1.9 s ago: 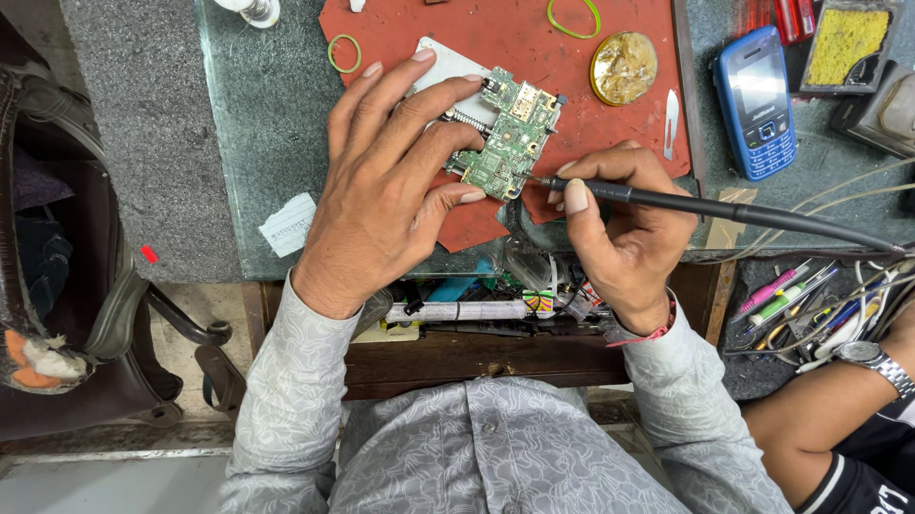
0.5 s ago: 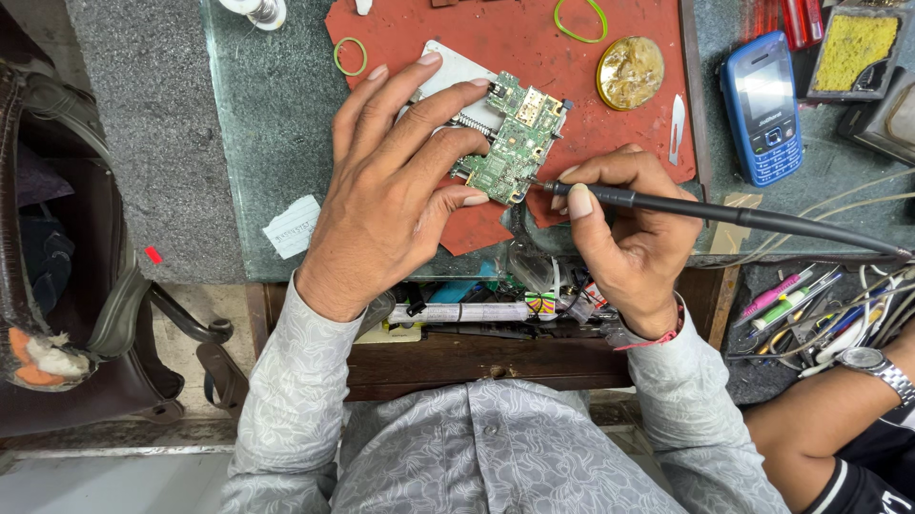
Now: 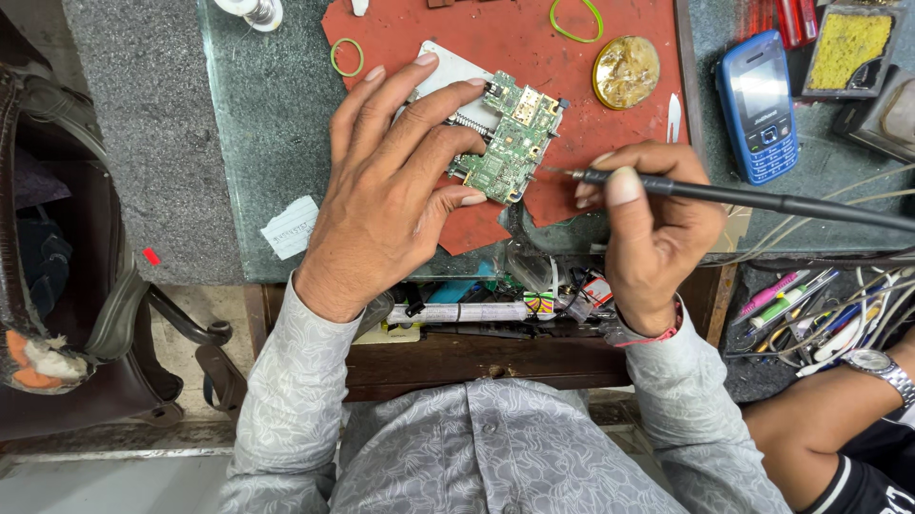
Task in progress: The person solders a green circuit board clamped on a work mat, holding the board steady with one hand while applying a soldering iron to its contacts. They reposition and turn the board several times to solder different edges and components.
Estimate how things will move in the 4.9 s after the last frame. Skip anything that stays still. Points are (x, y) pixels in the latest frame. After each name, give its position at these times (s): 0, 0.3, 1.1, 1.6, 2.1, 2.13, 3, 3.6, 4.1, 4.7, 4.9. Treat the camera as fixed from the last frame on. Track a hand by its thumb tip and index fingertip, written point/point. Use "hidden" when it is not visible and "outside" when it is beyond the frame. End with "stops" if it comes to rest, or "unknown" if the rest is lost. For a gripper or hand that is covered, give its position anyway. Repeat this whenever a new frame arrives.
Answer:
green circuit board in metal clamp holder: (508, 140) (498, 127) (492, 121) (492, 122) (492, 124) (491, 125) (493, 124) (494, 127) stops
black soldering iron: (689, 190) (682, 208) (603, 222) (588, 242) (572, 263) (572, 264) (715, 184) (690, 205) (694, 199) (703, 187) (700, 189)
left hand: (478, 192)/(471, 158) (480, 190)/(461, 145) (480, 182)/(453, 138) (478, 182)/(455, 138) (477, 185)/(454, 140) (477, 184)/(454, 140) (482, 190)/(458, 143) (486, 197)/(461, 145) stops
right hand: (621, 170)/(614, 171) (628, 152)/(634, 144) (569, 169)/(575, 154) (561, 193)/(559, 168) (547, 214)/(538, 183) (548, 214)/(538, 183) (647, 127)/(663, 115) (630, 142)/(642, 129) (630, 140)/(642, 127) (644, 134)/(654, 130) (643, 136)/(653, 129)

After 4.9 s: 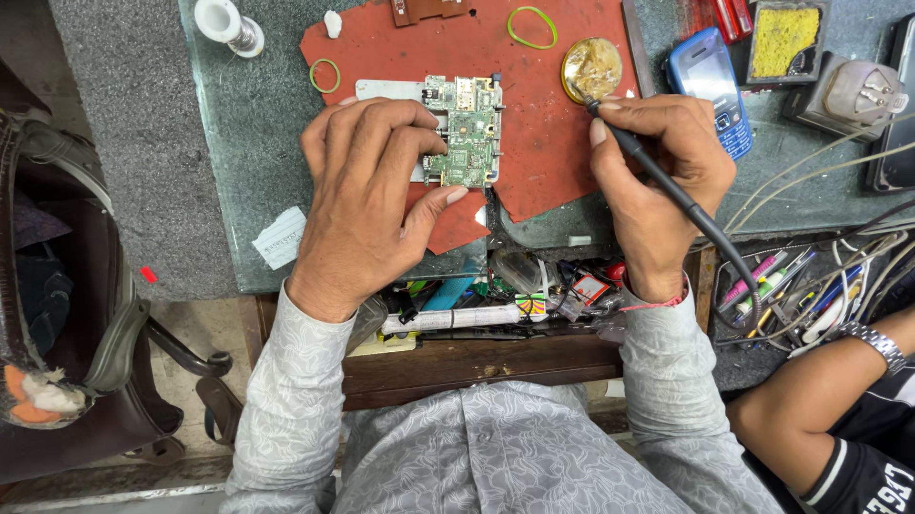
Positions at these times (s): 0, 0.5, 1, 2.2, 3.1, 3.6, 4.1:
black soldering iron: (659, 173) (658, 175) (614, 211) (605, 229) (616, 219) (616, 219) (636, 182)
left hand: (465, 197)/(437, 150) (464, 197)/(436, 153) (462, 196)/(434, 151) (463, 196)/(436, 150) (448, 189)/(441, 153) stops
right hand: (603, 128)/(610, 121) (604, 129)/(609, 125) (557, 174)/(570, 164) (531, 197)/(542, 183) (533, 197)/(543, 186) (535, 195)/(546, 186) (572, 175)/(581, 171)

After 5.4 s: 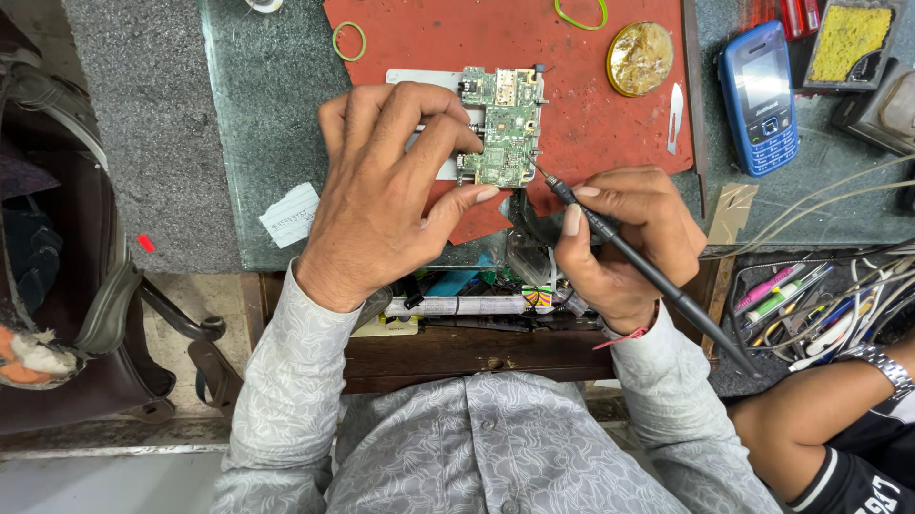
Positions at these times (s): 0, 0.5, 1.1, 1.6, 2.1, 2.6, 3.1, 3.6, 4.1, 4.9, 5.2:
green circuit board in metal clamp holder: (502, 127) (498, 130) (496, 132) (498, 132) (500, 132) (494, 130) (478, 108) stops
black soldering iron: (633, 257) (635, 262) (634, 268) (639, 272) (633, 271) (626, 271) (578, 263) (564, 264) stops
left hand: (493, 195)/(466, 153) (495, 199)/(461, 155) (497, 202)/(460, 160) (501, 208)/(463, 160) (473, 178)/(449, 88) (496, 201)/(449, 82) (488, 182)/(425, 71) (492, 182)/(425, 73) (492, 184)/(427, 68) (491, 182)/(425, 74) (491, 181)/(424, 79)
right hand: (575, 201)/(595, 191) (565, 204)/(586, 195) (567, 206)/(589, 198) (575, 207)/(597, 197) (582, 208)/(602, 195) (576, 206)/(595, 193) (533, 199)/(563, 192) (517, 197)/(546, 194) (515, 198)/(542, 192) (523, 200)/(548, 195) (522, 201)/(548, 196)

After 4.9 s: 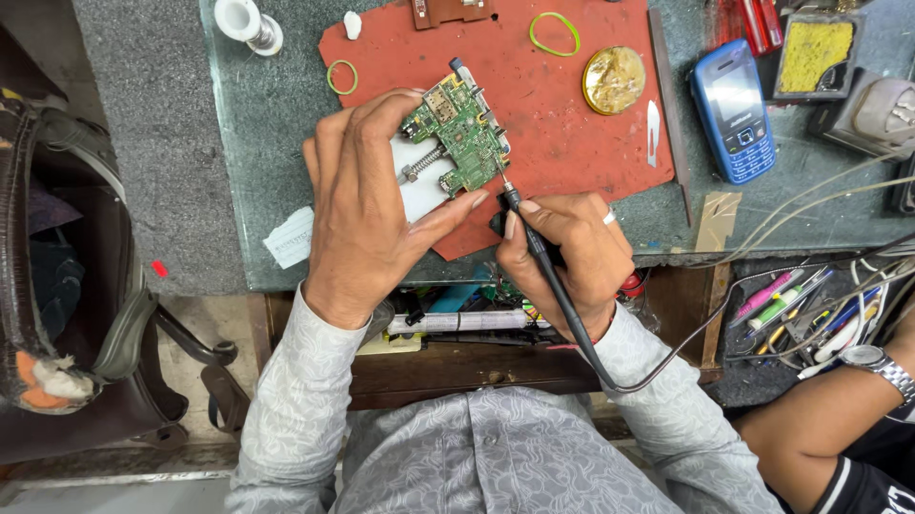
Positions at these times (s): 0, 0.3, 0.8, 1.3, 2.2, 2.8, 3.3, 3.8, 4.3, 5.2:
green circuit board in metal clamp holder: (460, 131) (462, 130) (461, 131) (460, 131) (459, 130) (458, 131) (480, 145) (481, 146) (482, 145) (480, 134)
black soldering iron: (552, 278) (552, 276) (549, 276) (552, 273) (550, 273) (557, 276) (674, 203) (640, 222) (646, 223) (629, 268)
left hand: (479, 200)/(409, 104) (479, 198)/(409, 108) (476, 197)/(410, 104) (480, 198)/(409, 97) (477, 198)/(407, 97) (477, 198)/(409, 97) (486, 215)/(441, 101) (484, 213)/(441, 100) (483, 212)/(441, 98) (483, 210)/(441, 85)
right hand: (509, 215)/(531, 209) (508, 216)/(531, 210) (506, 216)/(528, 210) (505, 214)/(528, 210) (504, 215)/(524, 209) (515, 216)/(535, 210) (634, 138)/(646, 131) (607, 154)/(619, 143) (609, 156)/(619, 143) (563, 212)/(569, 192)

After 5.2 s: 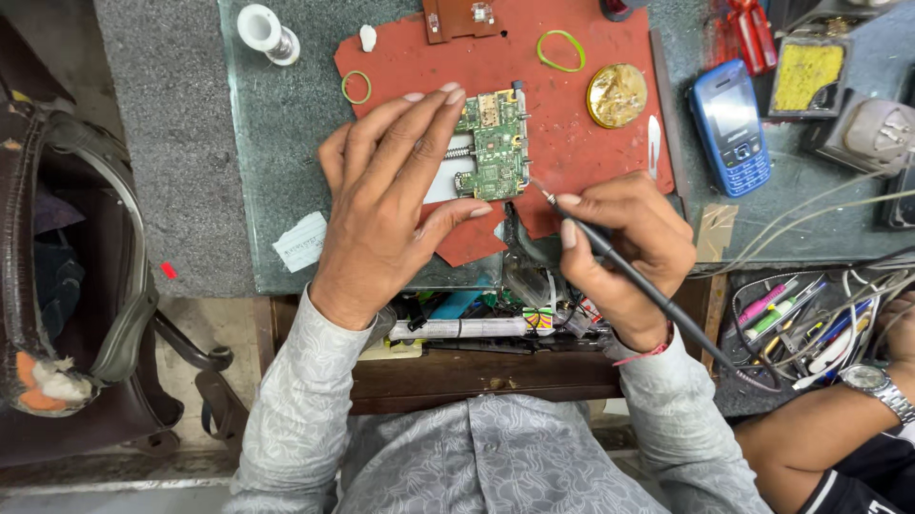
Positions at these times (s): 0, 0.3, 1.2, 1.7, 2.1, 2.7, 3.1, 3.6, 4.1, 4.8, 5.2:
black soldering iron: (632, 276) (606, 277) (601, 273) (602, 274) (601, 274) (606, 277) (600, 284) (593, 287) stops
right hand: (568, 221)/(574, 202) (546, 225)/(551, 202) (542, 223)/(548, 201) (543, 224)/(548, 204) (543, 224)/(549, 204) (549, 227)/(554, 207) (545, 226)/(551, 208) stops

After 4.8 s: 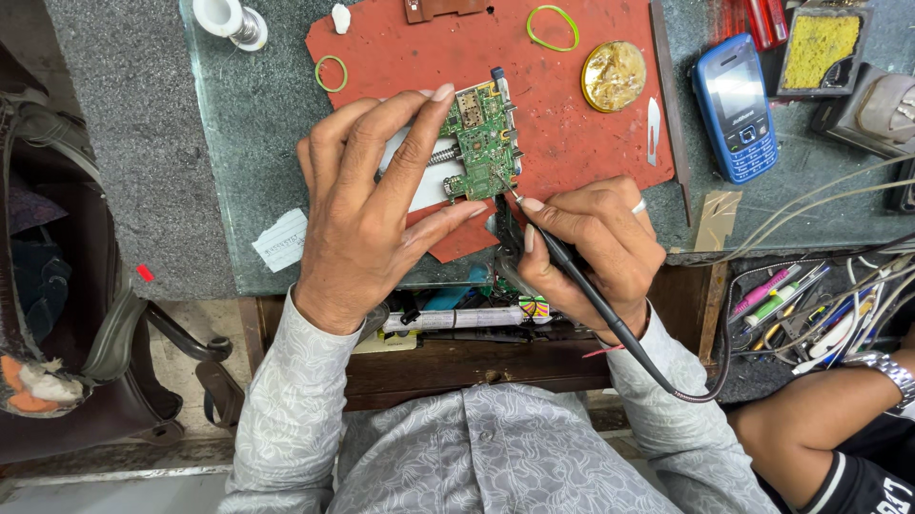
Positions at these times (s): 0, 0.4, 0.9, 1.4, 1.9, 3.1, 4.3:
green circuit board in metal clamp holder: (479, 140) (479, 140) (478, 140) (478, 139) (478, 140) (470, 152) (480, 171)
black soldering iron: (585, 286) (586, 285) (595, 283) (591, 283) (591, 284) (591, 289) (605, 278)
left hand: (482, 216)/(445, 92) (482, 217)/(446, 95) (485, 218)/(442, 94) (485, 215)/(442, 95) (485, 216)/(441, 95) (487, 225)/(432, 82) (496, 234)/(463, 115)
right hand: (527, 225)/(534, 205) (533, 221)/(540, 205) (535, 217)/(550, 207) (532, 219)/(548, 210) (532, 222)/(547, 211) (554, 217)/(567, 218) (542, 218)/(573, 211)

